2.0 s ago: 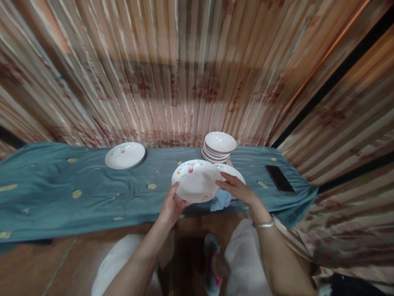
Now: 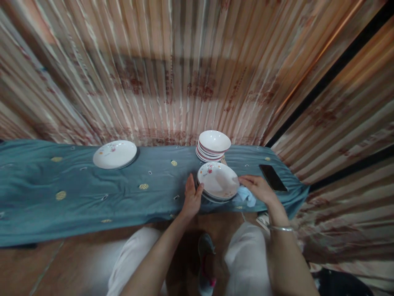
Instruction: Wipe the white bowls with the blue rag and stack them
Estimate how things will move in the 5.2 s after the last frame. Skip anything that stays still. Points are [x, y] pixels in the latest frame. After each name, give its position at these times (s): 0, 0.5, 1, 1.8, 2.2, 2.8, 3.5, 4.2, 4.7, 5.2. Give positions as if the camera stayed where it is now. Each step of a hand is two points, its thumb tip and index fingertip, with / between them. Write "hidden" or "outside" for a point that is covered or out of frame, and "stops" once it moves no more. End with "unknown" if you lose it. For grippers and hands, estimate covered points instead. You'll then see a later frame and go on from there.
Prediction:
light blue rag: [246, 196] [178, 197] [136, 175] [130, 172] [149, 187] [165, 211] [160, 175] [135, 182] [150, 199] [166, 190]
white floral shallow bowl: [115, 154] [115, 154] [115, 154] [116, 158] [128, 169] [146, 187] [149, 187] stops
right hand: [239, 179]/[236, 182] [171, 180]/[169, 185] [132, 166]/[135, 172] [131, 161]/[131, 166] [147, 173]/[150, 179] [159, 195]/[164, 201] [159, 186]/[156, 179] [136, 189]/[131, 184] [156, 206]/[152, 205] [169, 194]/[165, 192]

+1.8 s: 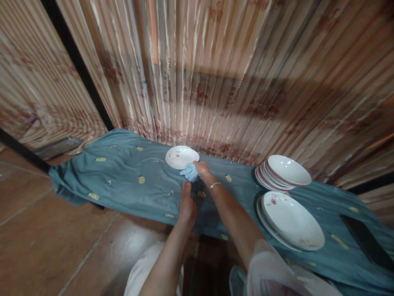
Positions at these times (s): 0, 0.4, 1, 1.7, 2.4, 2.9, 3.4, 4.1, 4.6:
light blue rag: [190, 173] [211, 195] [231, 228] [220, 185] [205, 186] [212, 207] [224, 203] [223, 182] [218, 177]
white floral shallow bowl: [182, 157] [199, 172] [215, 195] [218, 197] [221, 196] stops
left hand: [187, 184]/[186, 179] [182, 182]/[188, 177] [196, 194]/[196, 190] [208, 195]/[201, 187] [209, 196]/[200, 187] [213, 197]/[203, 186] stops
right hand: [193, 163]/[191, 167] [212, 180]/[214, 187] [228, 208]/[227, 216] [218, 196]/[214, 188] [207, 194]/[200, 187] [218, 217]/[213, 215] [227, 208]/[222, 205] [223, 190]/[219, 184] [214, 189]/[211, 175]

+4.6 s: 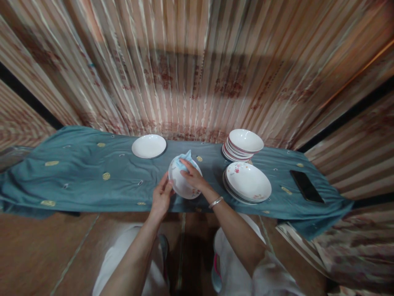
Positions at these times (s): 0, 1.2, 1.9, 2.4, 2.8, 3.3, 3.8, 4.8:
light blue rag: [184, 160] [188, 187] [188, 163] [180, 183] [192, 188] [194, 166] [177, 165] [188, 193]
right hand: [181, 171]/[178, 159] [192, 193]/[189, 195] [188, 171]/[182, 168] [184, 185]/[177, 187] [194, 188]/[192, 193] [196, 171]/[191, 170] [178, 169]/[173, 165] [193, 196]/[188, 197]

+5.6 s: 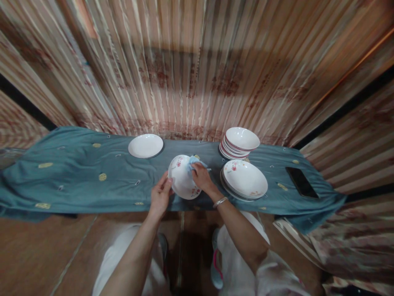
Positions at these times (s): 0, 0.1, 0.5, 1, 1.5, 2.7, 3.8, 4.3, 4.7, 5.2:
light blue rag: [193, 163] [193, 161] [181, 159] [171, 169] [172, 188] [197, 174] [173, 174] [185, 187] [193, 175] [180, 169]
left hand: [175, 178]/[170, 171] [174, 177]/[170, 171] [174, 179]/[170, 172] [174, 179]/[170, 173] [166, 176]/[168, 172] [174, 179]/[169, 172] stops
right hand: [192, 171]/[188, 167] [190, 168]/[186, 163] [182, 164]/[180, 155] [173, 170]/[167, 168] [175, 189]/[171, 191] [199, 180]/[195, 182] [173, 178]/[167, 175] [186, 190]/[186, 195] [192, 179]/[186, 180] [178, 173]/[172, 169]

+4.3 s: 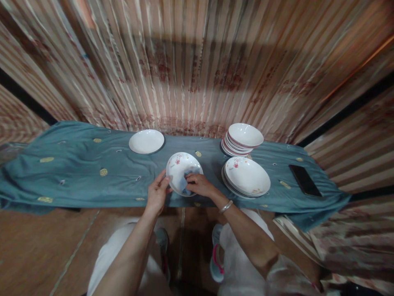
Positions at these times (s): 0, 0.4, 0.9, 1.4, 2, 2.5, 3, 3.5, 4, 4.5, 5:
light blue rag: [185, 183] [194, 171] [181, 165] [174, 176] [197, 180] [202, 175] [201, 174] [200, 174] [202, 169] [192, 158] [194, 153]
left hand: [172, 175]/[168, 170] [174, 175]/[169, 169] [173, 176]/[168, 169] [173, 176]/[168, 170] [173, 175]/[168, 169] [167, 175]/[166, 173] [165, 178]/[162, 173] [188, 194]/[194, 191] [184, 181]/[188, 180] [181, 176]/[181, 176] [179, 178]/[177, 178]
right hand: [186, 187]/[187, 191] [193, 175]/[187, 176] [178, 169]/[173, 165] [175, 183]/[169, 182] [194, 189]/[191, 191] [204, 174]/[200, 174] [198, 175]/[199, 170] [199, 175]/[198, 170] [201, 161]/[198, 163] [197, 157]/[189, 153] [198, 157]/[192, 149]

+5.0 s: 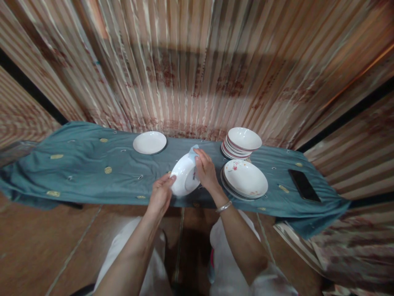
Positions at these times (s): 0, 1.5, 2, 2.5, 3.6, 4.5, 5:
light blue rag: [194, 154] [202, 172] [202, 162] [199, 154] [170, 157] [175, 169] [165, 175]
white floral shallow bowl: [187, 173] [184, 172] [181, 168] [183, 168] [171, 168] [165, 170] [167, 169]
left hand: [179, 176]/[178, 176] [170, 173]/[169, 175] [165, 171]/[168, 171] [165, 169]/[164, 168] [159, 168]/[159, 169] [152, 169]/[151, 172] [152, 169]/[152, 171]
right hand: [198, 158]/[192, 150] [202, 164]/[198, 166] [201, 154]/[197, 155] [196, 151]/[196, 150] [172, 164]/[168, 151] [171, 183]/[176, 166] [160, 192]/[163, 170]

